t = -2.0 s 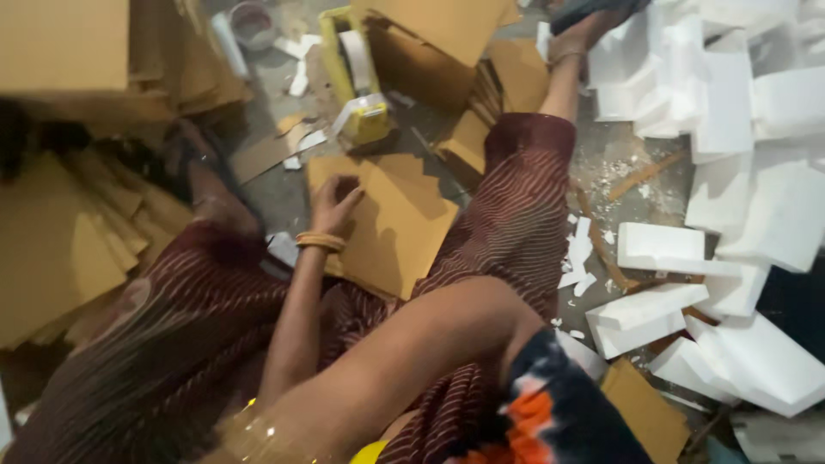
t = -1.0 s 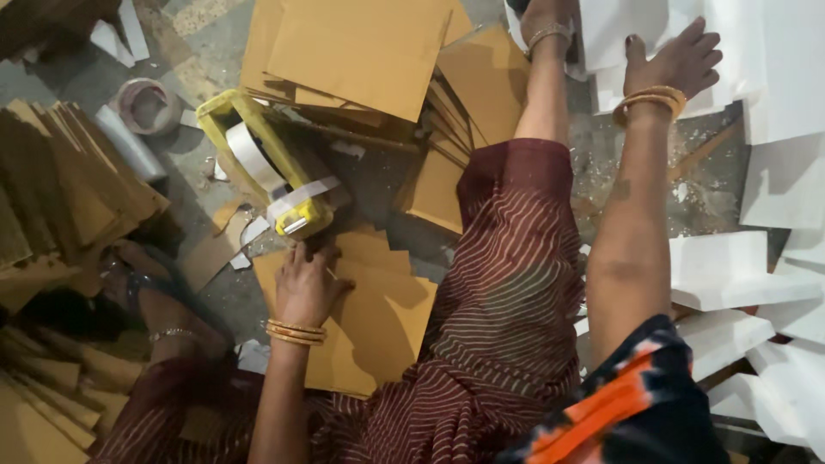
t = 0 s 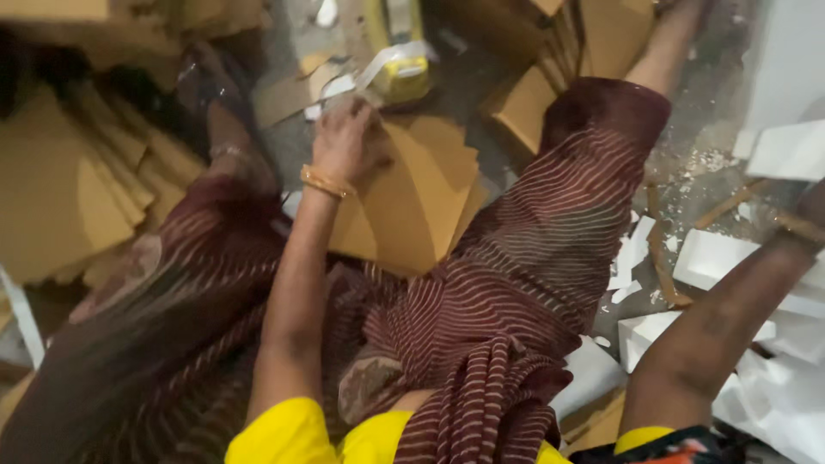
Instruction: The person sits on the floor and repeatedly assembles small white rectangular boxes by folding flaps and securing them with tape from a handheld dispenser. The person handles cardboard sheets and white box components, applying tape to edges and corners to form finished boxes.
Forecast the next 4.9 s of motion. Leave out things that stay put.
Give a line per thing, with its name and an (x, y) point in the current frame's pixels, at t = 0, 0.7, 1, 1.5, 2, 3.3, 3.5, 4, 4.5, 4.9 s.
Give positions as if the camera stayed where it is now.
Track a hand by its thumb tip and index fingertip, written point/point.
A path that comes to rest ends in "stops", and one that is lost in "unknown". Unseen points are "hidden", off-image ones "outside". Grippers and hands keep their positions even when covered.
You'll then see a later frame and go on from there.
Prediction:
white L-shaped foam piece: (786, 110) (371, 231) (432, 207) (653, 150) (498, 179) (365, 229) (382, 212) (395, 177) (390, 180) (404, 165)
brown cardboard sheet: (400, 193) (392, 152) (380, 135) (361, 139) (372, 186) (399, 152) hidden hidden hidden hidden
left hand: (385, 164)/(371, 116) (352, 144)/(340, 121) (329, 132)/(330, 113) (366, 173)/(375, 156) (351, 157)/(330, 118) (376, 146)/(368, 120) (391, 203)/(374, 163) (393, 164)/(384, 132) (380, 169)/(361, 129) (358, 149)/(348, 112)
right hand: (812, 140)/outside (464, 220)/(439, 189) (524, 212)/(538, 198) (655, 223)/(726, 193) (574, 201)/(593, 189) (468, 211)/(444, 182) (456, 195)/(445, 166) (433, 163)/(459, 95) (437, 157)/(448, 128) (475, 140)/(491, 107)

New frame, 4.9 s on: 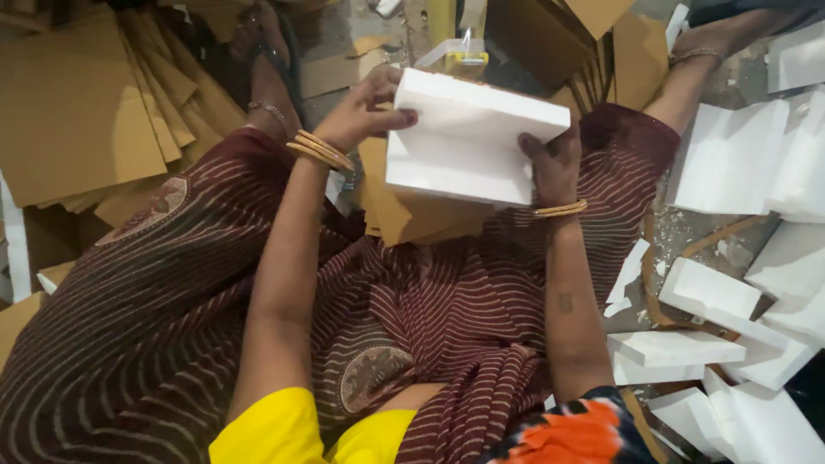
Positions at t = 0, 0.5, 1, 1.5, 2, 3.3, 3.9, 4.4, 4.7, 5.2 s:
white L-shaped foam piece: (470, 138) (444, 131) (436, 142) (436, 129) (443, 132) (442, 125) (448, 113) (434, 108) (443, 111) (437, 107)
brown cardboard sheet: hidden hidden hidden hidden hidden (453, 188) (416, 162) (422, 158) (437, 154) (433, 152)
left hand: (416, 117)/(410, 80) (390, 120)/(385, 96) (402, 134)/(359, 90) (389, 115)/(378, 76) (446, 125)/(430, 82) (430, 125)/(424, 89) (433, 133)/(428, 104) (423, 133)/(424, 90) (416, 131)/(426, 84) (420, 126)/(424, 89)
right hand: (521, 136)/(543, 108) (487, 144)/(503, 113) (467, 145)/(493, 103) (467, 126)/(486, 108) (567, 63)/(560, 42) (525, 198)/(504, 168) (452, 157)/(454, 138) (441, 129)/(441, 99) (471, 143)/(522, 95) (448, 130)/(500, 79)

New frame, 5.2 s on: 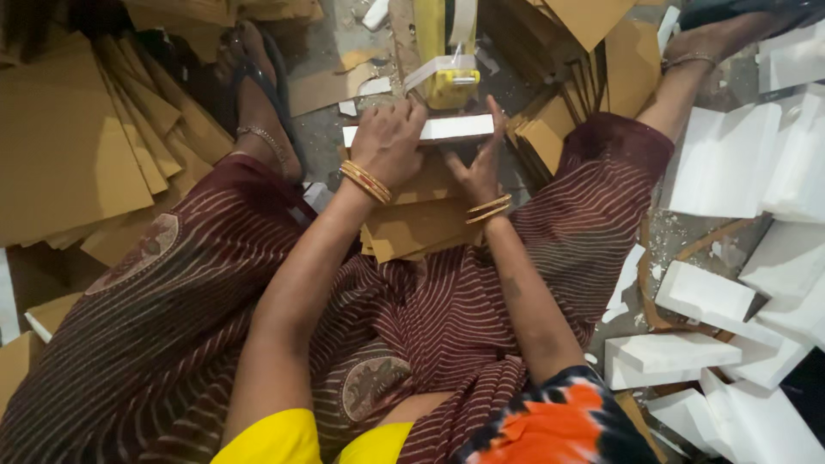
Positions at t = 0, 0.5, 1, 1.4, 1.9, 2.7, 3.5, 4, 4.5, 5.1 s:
white L-shaped foam piece: (432, 130) (421, 129) (422, 128) (426, 127) (427, 125) (444, 137) (457, 147) (470, 143) (465, 135) (468, 136)
brown cardboard sheet: (428, 174) (428, 169) (427, 171) (430, 169) (430, 169) (438, 178) (448, 185) (461, 187) stops
left hand: (415, 150)/(419, 114) (413, 144)/(416, 102) (426, 145)/(416, 102) (420, 138)/(421, 116) (417, 135)/(422, 116) (428, 151)/(438, 127) (468, 76)/(444, 69) (469, 72)/(460, 72) (436, 158)/(428, 153) (400, 142)/(390, 137)
right hand: (442, 152)/(493, 102) (457, 138)/(472, 100) (481, 78)/(476, 80) (467, 157)/(465, 158) (471, 149)/(483, 126) (481, 125)/(475, 120) (504, 172)/(495, 133) (519, 170)/(515, 129) (519, 165)/(512, 129) (527, 168)/(518, 130)

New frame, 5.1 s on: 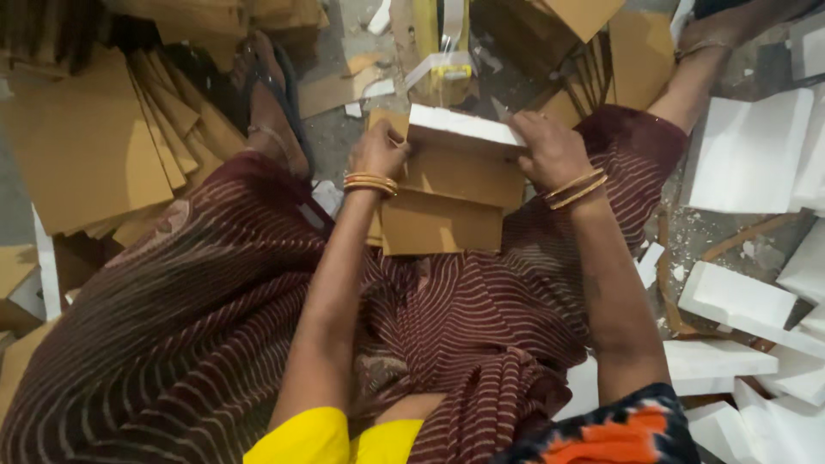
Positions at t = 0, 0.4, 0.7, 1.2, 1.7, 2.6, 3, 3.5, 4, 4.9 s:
white L-shaped foam piece: (464, 128) (477, 127) (484, 133) (482, 138) (469, 166) (478, 163) (515, 101) (430, 129) (429, 131) (428, 123)
brown cardboard sheet: hidden hidden hidden hidden (472, 153) (488, 142) hidden hidden hidden hidden
brown cardboard sheet: (462, 173) (473, 171) (477, 176) (474, 181) (468, 197) (469, 193) (531, 140) (434, 167) (431, 171) (433, 161)
left hand: (403, 139)/(394, 135) (435, 86)/(433, 101) (450, 97)/(449, 104) (454, 93)/(444, 105) (445, 130)/(444, 134) (426, 136)/(435, 134) (479, 189)/(472, 113) (406, 135)/(429, 111) (413, 137)/(417, 112) (405, 131)/(417, 108)
right hand: (524, 155)/(512, 118) (533, 158)/(517, 119) (534, 161)/(520, 123) (533, 164)/(519, 124) (532, 189)/(518, 156) (546, 197)/(542, 165) (490, 188)/(501, 174) (441, 213)/(433, 202) (461, 65)/(458, 68) (499, 112)/(492, 100)

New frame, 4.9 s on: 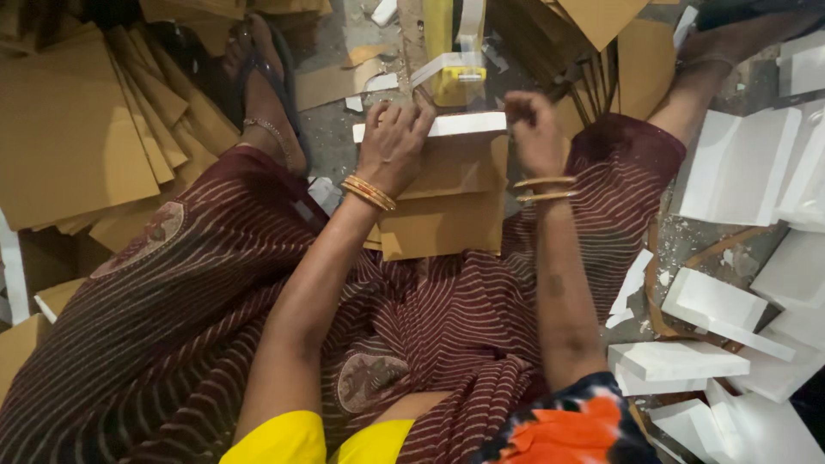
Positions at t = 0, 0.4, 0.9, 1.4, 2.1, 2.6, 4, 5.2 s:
white L-shaped foam piece: (438, 126) (440, 121) (454, 145) (494, 143) (521, 135) (517, 114) (504, 137) (507, 150)
brown cardboard sheet: (441, 166) (441, 162) (451, 185) (489, 181) (495, 177) (528, 160) (492, 177) (488, 193)
left hand: (414, 134)/(428, 110) (419, 134)/(431, 108) (430, 155)/(449, 128) (429, 146)/(439, 125) (446, 141)/(454, 120) (461, 136)/(453, 110) (446, 150)/(447, 125) (479, 168)/(474, 111)
right hand: (509, 118)/(502, 105) (471, 100)/(468, 102) (504, 124)/(506, 114) (557, 150)/(541, 117) (481, 146)/(477, 142) (467, 151)/(462, 149) (465, 112)/(474, 109) (501, 166)/(505, 137)

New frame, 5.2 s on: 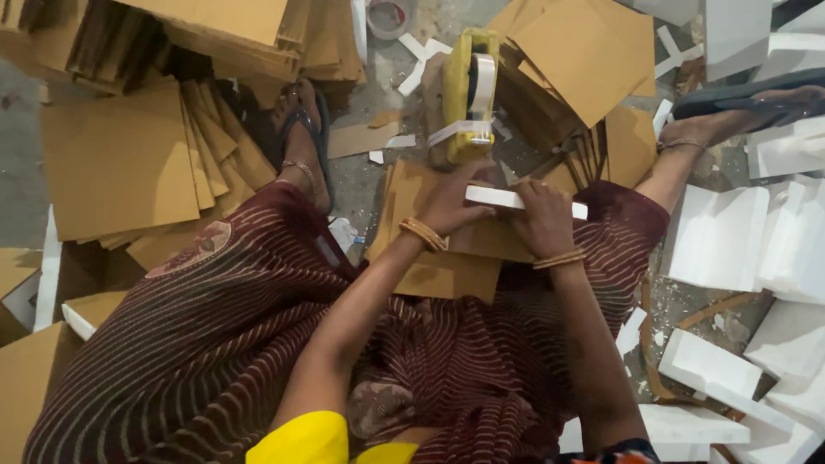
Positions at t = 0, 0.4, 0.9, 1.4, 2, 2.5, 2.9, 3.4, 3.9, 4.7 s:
white L-shaped foam piece: (516, 201) (518, 201) (580, 165) (625, 157) hidden hidden hidden hidden hidden hidden
brown cardboard sheet: (496, 237) (498, 236) (554, 202) (625, 167) hidden hidden hidden hidden hidden hidden
white L-shaped foam piece: (717, 237) (717, 237) (717, 237) (717, 237) (717, 237) (717, 237) (725, 225) (736, 224) (689, 209) (454, 282)
brown cardboard sheet: (441, 264) (441, 264) (441, 264) (441, 264) (441, 264) (441, 264) (441, 264) (477, 230) (465, 227) (477, 219)
left hand: (490, 214)/(488, 165) (477, 212)/(478, 177) (461, 194)/(458, 168) (472, 212)/(466, 194) (458, 202)/(453, 189) (438, 213)/(443, 167) (430, 214)/(432, 174) (441, 199)/(451, 157) (429, 212)/(434, 168) (449, 207)/(445, 188)
right hand: (509, 214)/(514, 190) (515, 219)/(518, 192) (595, 226)/(608, 210) (606, 221)/(614, 210) (479, 239)/(486, 215) (700, 243)/(758, 234) (709, 268)/(752, 266) (738, 288)/(783, 278) (658, 280)/(704, 267) (512, 280)/(508, 257)

